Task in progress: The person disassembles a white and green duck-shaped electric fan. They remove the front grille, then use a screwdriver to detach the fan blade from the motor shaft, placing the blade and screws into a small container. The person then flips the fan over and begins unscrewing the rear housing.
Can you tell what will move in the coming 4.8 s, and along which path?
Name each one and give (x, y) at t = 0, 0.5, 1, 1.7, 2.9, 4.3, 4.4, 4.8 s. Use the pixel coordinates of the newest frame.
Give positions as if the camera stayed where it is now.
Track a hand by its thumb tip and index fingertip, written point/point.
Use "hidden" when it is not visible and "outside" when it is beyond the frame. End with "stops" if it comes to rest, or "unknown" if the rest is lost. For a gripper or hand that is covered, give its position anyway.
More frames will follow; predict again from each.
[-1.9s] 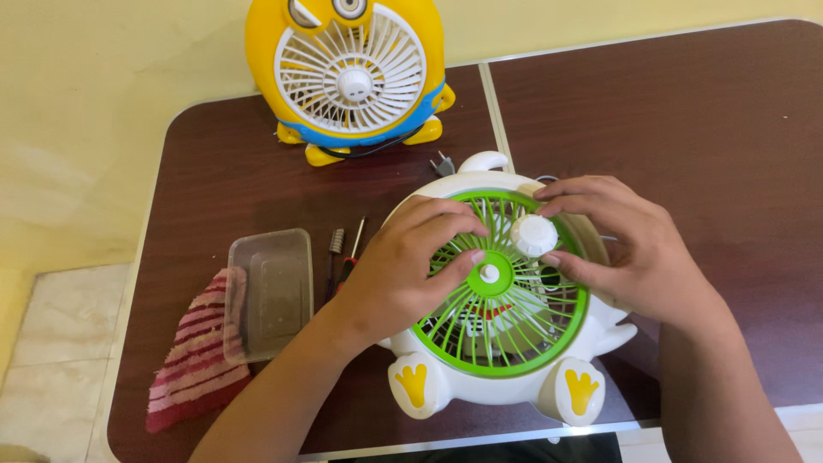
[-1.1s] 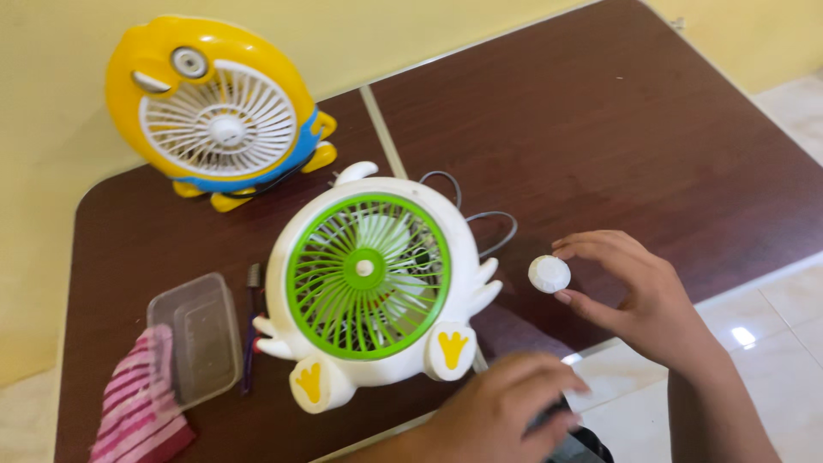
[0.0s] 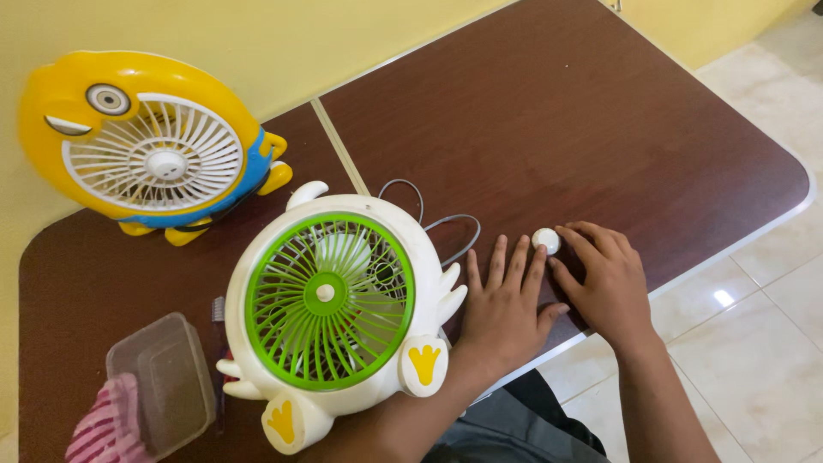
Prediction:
white round fan knob: (545, 240) (546, 260) stops
green round fan grille: (328, 298) (328, 298) (328, 298) (328, 298) (308, 287) stops
white duck-shaped fan: (337, 311) (337, 311) (337, 311) (337, 311) (312, 300) (302, 309) (303, 307) (300, 314)
left hand: (562, 306)/(538, 245) (565, 353)/(540, 291) (492, 448)/(485, 396) (309, 446)/(301, 409) (268, 334)/(243, 324) (265, 335)/(239, 318) (265, 339)/(241, 321) (277, 343)/(245, 309)
right hand: (554, 259)/(562, 227) (560, 281)/(566, 249) (501, 354)/(491, 323) (425, 336)/(414, 298) (371, 296)/(365, 260) (371, 304)/(366, 265) (372, 303)/(369, 265) (367, 306)/(352, 264)

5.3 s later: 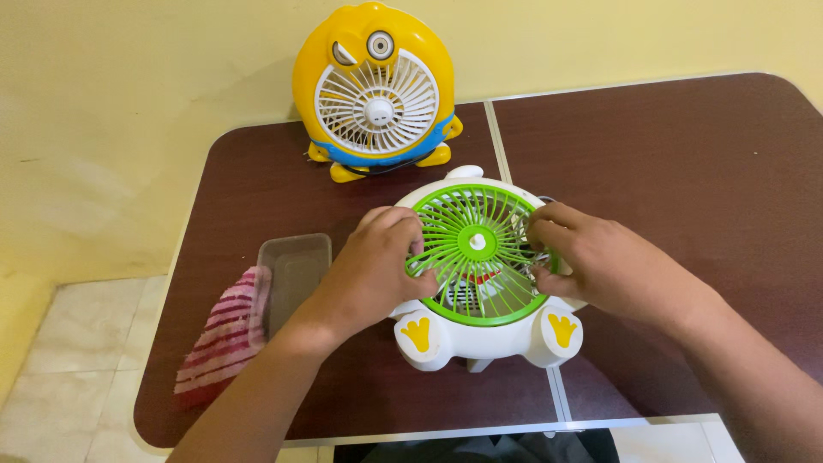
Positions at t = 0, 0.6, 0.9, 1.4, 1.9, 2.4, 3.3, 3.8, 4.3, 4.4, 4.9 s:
green round fan grille: (477, 250) (481, 250) (481, 249) (481, 251) (483, 251) (494, 243) (498, 249) (504, 267) (513, 266) (514, 261) (592, 295)
white duck-shaped fan: (480, 268) (483, 269) (484, 266) (483, 266) (484, 267) (500, 295) (500, 295) (494, 287) (482, 263) (478, 255) (454, 246)
left hand: (434, 279)/(411, 251) (435, 274)/(412, 251) (436, 272)/(414, 249) (434, 274)/(414, 248) (434, 274)/(416, 246) (439, 265)/(420, 239) (444, 272)/(422, 248) (449, 286)/(428, 259) (455, 288)/(435, 262) (457, 287)/(438, 260) (532, 321)/(507, 289)
right hand: (531, 278)/(526, 242) (540, 277)/(527, 240) (534, 279)/(527, 235) (539, 284)/(500, 214) (536, 285)/(496, 206) (545, 274)/(515, 200) (584, 272)/(574, 209) (546, 417)/(580, 290) (530, 375)/(609, 255) (529, 368)/(611, 249) (634, 379)/(702, 284)

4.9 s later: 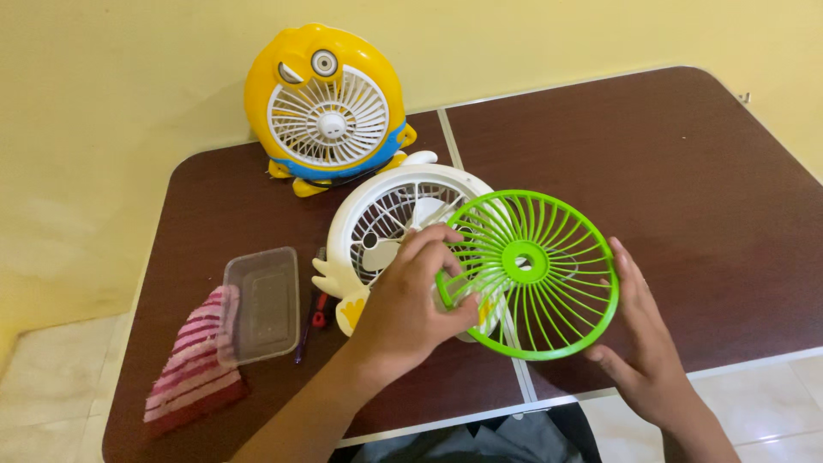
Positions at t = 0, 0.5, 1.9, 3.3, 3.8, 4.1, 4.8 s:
white round fan knob: (625, 279) (625, 279) (625, 279) (658, 261) (627, 260) (626, 271) (626, 271)
green round fan grille: (527, 270) (608, 303) (599, 282) (623, 266) (623, 275) stops
left hand: (475, 300)/(449, 273) (565, 334)/(543, 306) (560, 263)/(552, 242) (591, 258)/(572, 221) (601, 275)/(585, 240) (599, 274)/(583, 241) (585, 266)/(574, 236)
right hand: (576, 344)/(621, 249) (691, 371)/(706, 288) (680, 282)/(674, 257) (650, 273)/(667, 253) (625, 276)/(639, 251) (630, 285)/(651, 249) (641, 288)/(656, 262)

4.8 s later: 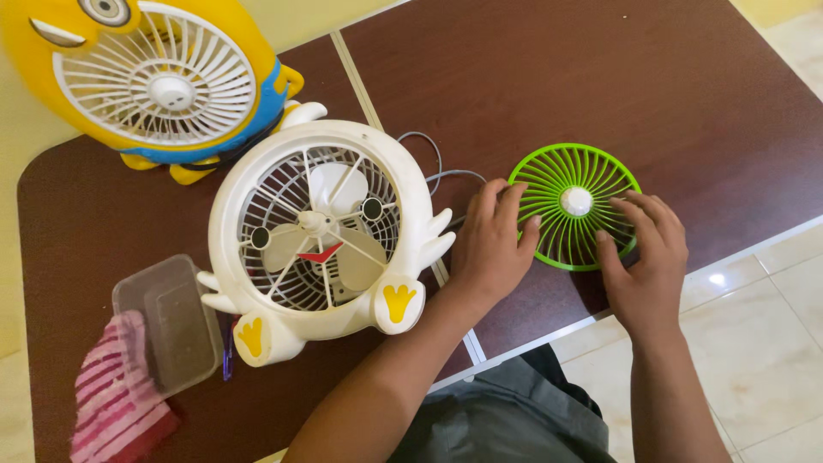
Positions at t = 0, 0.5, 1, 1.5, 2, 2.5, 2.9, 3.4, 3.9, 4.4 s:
white duck-shaped fan: (321, 233) (321, 233) (321, 233) (321, 233) (321, 233) (333, 239) (349, 219) stops
left hand: (536, 222)/(522, 187) (529, 253)/(518, 213) (523, 310)/(511, 262) (484, 363)/(478, 311) (290, 365)/(273, 335) (281, 379)/(229, 332) (319, 352)/(267, 312) (278, 359)/(257, 333) (206, 357)/(196, 351) (204, 362)/(192, 354)
right hand: (601, 236)/(615, 205) (583, 250)/(585, 226) (550, 268)/(546, 243) (500, 279)/(483, 244) (426, 329)/(407, 303) (371, 365)/(352, 335) (403, 306)/(386, 287) (351, 387)/(331, 374) (261, 371)/(228, 333) (261, 353)/(222, 330)

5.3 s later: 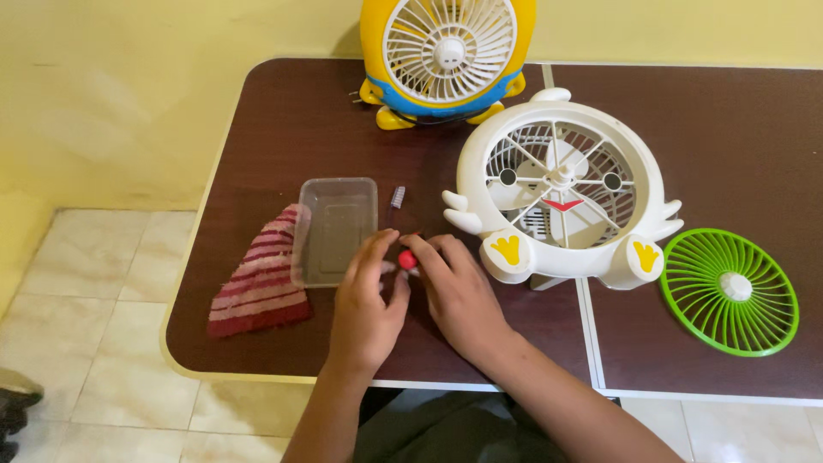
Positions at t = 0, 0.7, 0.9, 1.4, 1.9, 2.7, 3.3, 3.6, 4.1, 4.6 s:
white duck-shaped fan: (561, 192) (561, 192) (563, 200) (571, 203) (554, 220) (570, 219) stops
red and black screwdriver: (406, 260) (395, 222) (408, 189) (505, 147) (541, 132) (595, 114) (608, 123) (606, 126) (615, 142) (598, 130)
left hand: (404, 274)/(393, 234) (404, 227)/(387, 213) (417, 190)/(406, 174) (509, 145)/(496, 127) (547, 133)/(530, 105) (601, 134)/(580, 87) (614, 149)/(595, 104) (616, 154)/(602, 102) (599, 143)/(617, 98) (611, 158)/(599, 114)
right hand: (422, 276)/(410, 238) (547, 285)/(539, 262) (581, 258)/(577, 235) (592, 269)/(595, 263) (635, 235)/(635, 247) (584, 203)/(567, 182) (584, 203)/(573, 182) stops

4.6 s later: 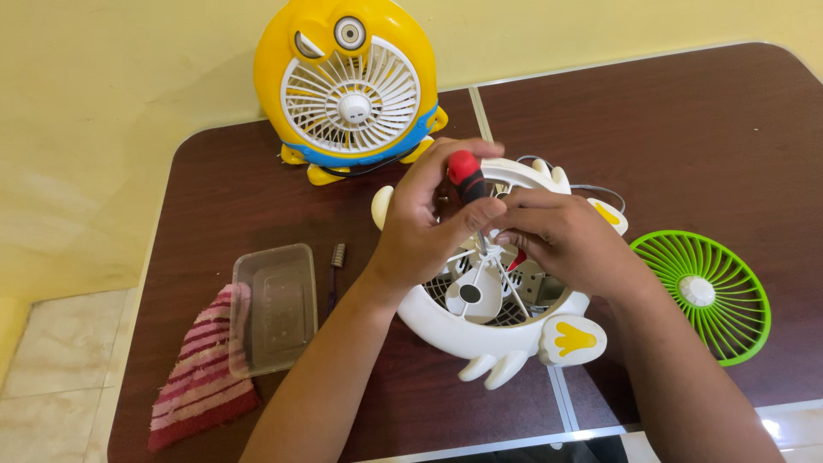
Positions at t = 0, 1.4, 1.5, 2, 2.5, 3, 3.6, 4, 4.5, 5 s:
red and black screwdriver: (473, 193) (479, 191) (484, 189) (486, 184) (489, 182) (488, 185) (466, 186) (482, 191) (486, 189) (490, 190)
left hand: (500, 212)/(486, 165) (475, 192)/(491, 151) (480, 192)/(492, 160) (478, 193)/(492, 163) (488, 196)/(494, 154) (481, 189)/(489, 155) (489, 196)/(468, 150) (485, 195)/(486, 157) (483, 195)/(500, 159) (486, 202)/(496, 159)

